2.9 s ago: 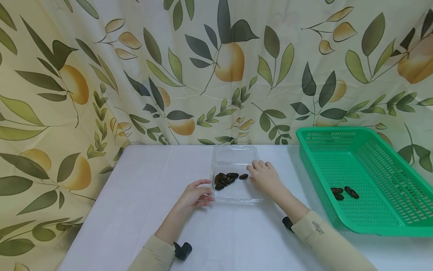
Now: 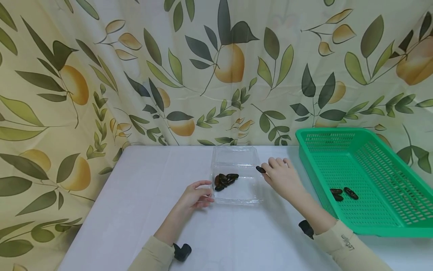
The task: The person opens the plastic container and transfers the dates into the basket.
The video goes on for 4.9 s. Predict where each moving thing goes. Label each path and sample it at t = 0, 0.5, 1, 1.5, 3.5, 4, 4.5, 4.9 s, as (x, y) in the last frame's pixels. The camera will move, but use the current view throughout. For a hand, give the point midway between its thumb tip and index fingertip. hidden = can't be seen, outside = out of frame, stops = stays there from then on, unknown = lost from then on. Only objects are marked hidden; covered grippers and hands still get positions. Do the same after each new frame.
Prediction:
small dark date: (260, 169) (286, 169) (315, 169) (340, 173) hidden (361, 193) stops
right hand: (271, 172) (297, 172) (324, 170) (348, 176) unknown

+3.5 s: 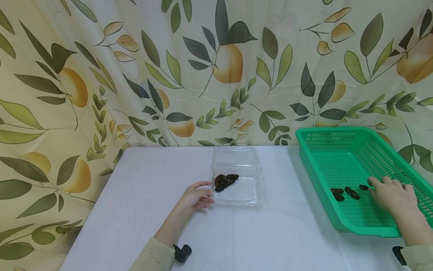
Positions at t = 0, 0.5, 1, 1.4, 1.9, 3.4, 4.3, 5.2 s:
dark oblong date: (231, 182) (231, 182) (231, 182) (231, 182) (231, 182) (231, 183) (231, 182) (247, 174)

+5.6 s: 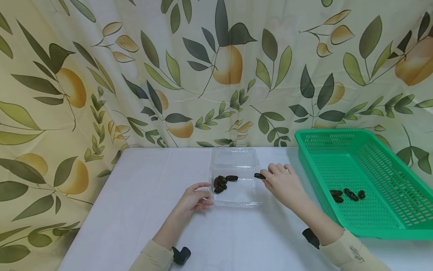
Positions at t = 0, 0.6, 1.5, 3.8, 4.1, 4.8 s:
dark oblong date: (260, 176) (291, 177) (349, 174) (371, 206) stops
right hand: (271, 179) (300, 178) (357, 176) (381, 189) (369, 180) (315, 166)

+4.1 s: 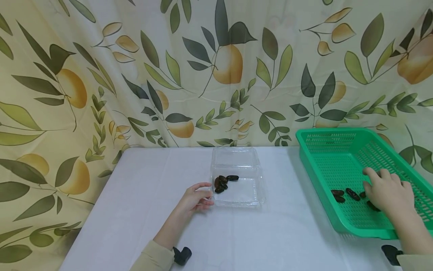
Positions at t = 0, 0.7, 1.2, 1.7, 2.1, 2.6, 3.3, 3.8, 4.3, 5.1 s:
long dark date: (233, 178) (233, 178) (233, 178) (233, 178) (233, 178) (232, 178) (231, 180) (231, 180) (231, 176) (253, 169)
right hand: (371, 180) (316, 166) (274, 169) (252, 175) (246, 178) (245, 180) (243, 181) (242, 181) (243, 178) (265, 172)

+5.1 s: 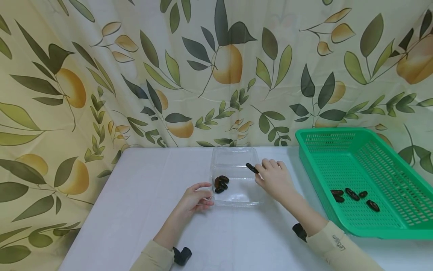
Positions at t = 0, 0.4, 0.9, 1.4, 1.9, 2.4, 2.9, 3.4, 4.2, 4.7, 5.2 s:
long dark date: (252, 169) (274, 165) (304, 165) (324, 164) (329, 167) (329, 178) (332, 182) (334, 182) stops
right hand: (265, 172) (287, 170) (316, 168) (335, 168) (340, 172) (336, 179) (336, 178) (330, 172) (280, 170) (249, 176) (233, 182)

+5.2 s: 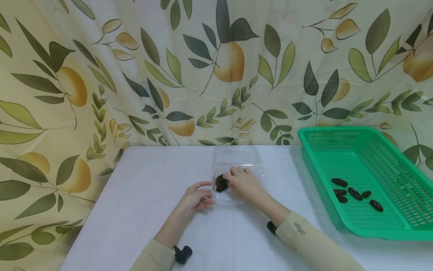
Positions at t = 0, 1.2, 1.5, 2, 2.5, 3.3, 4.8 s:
dark tapered date: (221, 188) (221, 188) (221, 188) (226, 183) (243, 178) (291, 170) (351, 181)
right hand: (234, 181) (230, 187) (231, 187) (236, 183) (254, 180) (301, 170) (360, 185)

